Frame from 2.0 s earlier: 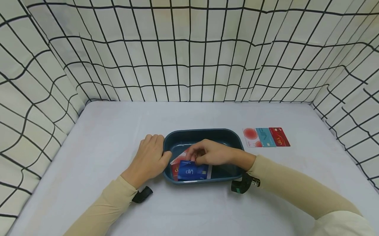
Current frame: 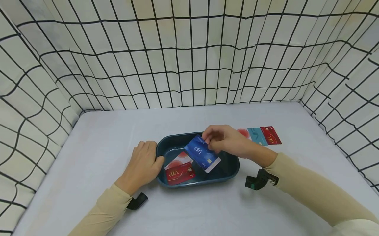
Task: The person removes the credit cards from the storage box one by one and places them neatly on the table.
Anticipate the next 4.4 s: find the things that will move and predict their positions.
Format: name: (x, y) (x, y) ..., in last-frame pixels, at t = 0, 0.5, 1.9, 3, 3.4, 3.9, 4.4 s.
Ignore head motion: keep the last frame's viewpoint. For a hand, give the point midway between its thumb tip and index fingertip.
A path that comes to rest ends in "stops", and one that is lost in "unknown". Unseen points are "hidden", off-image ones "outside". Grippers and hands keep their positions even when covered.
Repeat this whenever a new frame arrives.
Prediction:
blue VIP card: (201, 153) (212, 145) (263, 123) (280, 119) (281, 120) (283, 123) (284, 124)
pale pink card: (213, 165) (221, 159) (265, 139) (282, 133) (283, 133) (286, 136) (287, 137)
right hand: (198, 142) (210, 135) (262, 117) (277, 113) (278, 114) (279, 117) (280, 119)

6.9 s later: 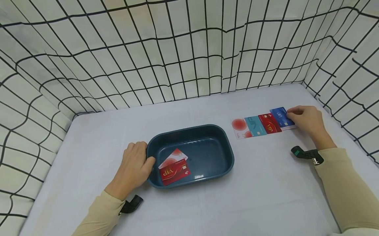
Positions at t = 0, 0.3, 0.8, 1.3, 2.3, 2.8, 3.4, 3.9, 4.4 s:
blue VIP card: (282, 117) (281, 117) (281, 117) (281, 117) (287, 119) (294, 116) (299, 117) (298, 118) (295, 120)
pale pink card: (288, 128) (287, 128) (286, 128) (282, 122) stops
right hand: (279, 112) (277, 114) (274, 115) (276, 115) (284, 115) (292, 111) (296, 112) stops

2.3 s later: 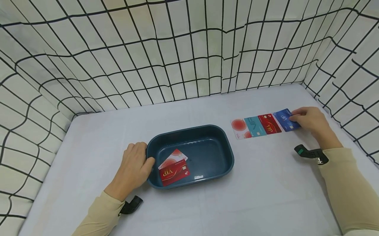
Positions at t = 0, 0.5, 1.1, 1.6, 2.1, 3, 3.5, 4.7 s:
blue VIP card: (287, 120) (294, 117) (299, 118) (298, 118) (295, 121) stops
right hand: (283, 116) (292, 111) (296, 112) (298, 113) (298, 112) (242, 108) (205, 122) (162, 159)

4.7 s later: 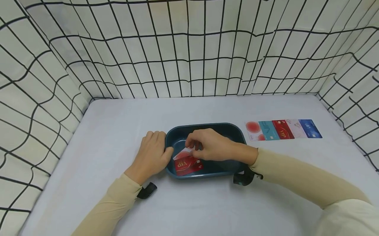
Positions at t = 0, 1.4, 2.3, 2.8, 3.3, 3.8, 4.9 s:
red VIP card: (188, 166) (187, 165) (192, 168) (196, 166) (205, 161) (216, 144) (242, 131)
right hand: (182, 150) (178, 164) (181, 160) (185, 158) (197, 153) (213, 137) (243, 124)

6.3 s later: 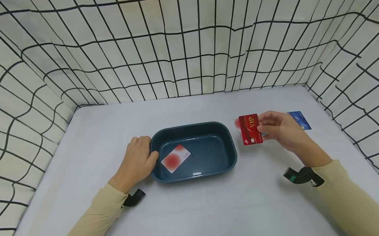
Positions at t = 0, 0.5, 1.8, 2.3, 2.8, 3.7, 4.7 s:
red VIP card: (250, 129) (253, 143) (252, 147) (253, 148) (239, 147) stops
right hand: (250, 122) (251, 135) (249, 143) (249, 142) (251, 141) (241, 131) (216, 121)

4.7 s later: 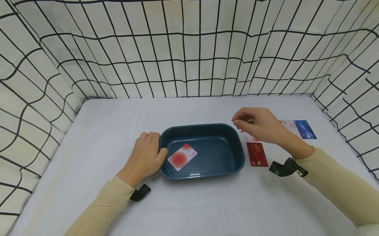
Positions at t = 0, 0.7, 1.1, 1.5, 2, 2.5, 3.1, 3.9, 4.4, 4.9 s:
right hand: (227, 123) (210, 120) (199, 120) (187, 124) (177, 131) (171, 142) (170, 150) (170, 155) (172, 157) (174, 159)

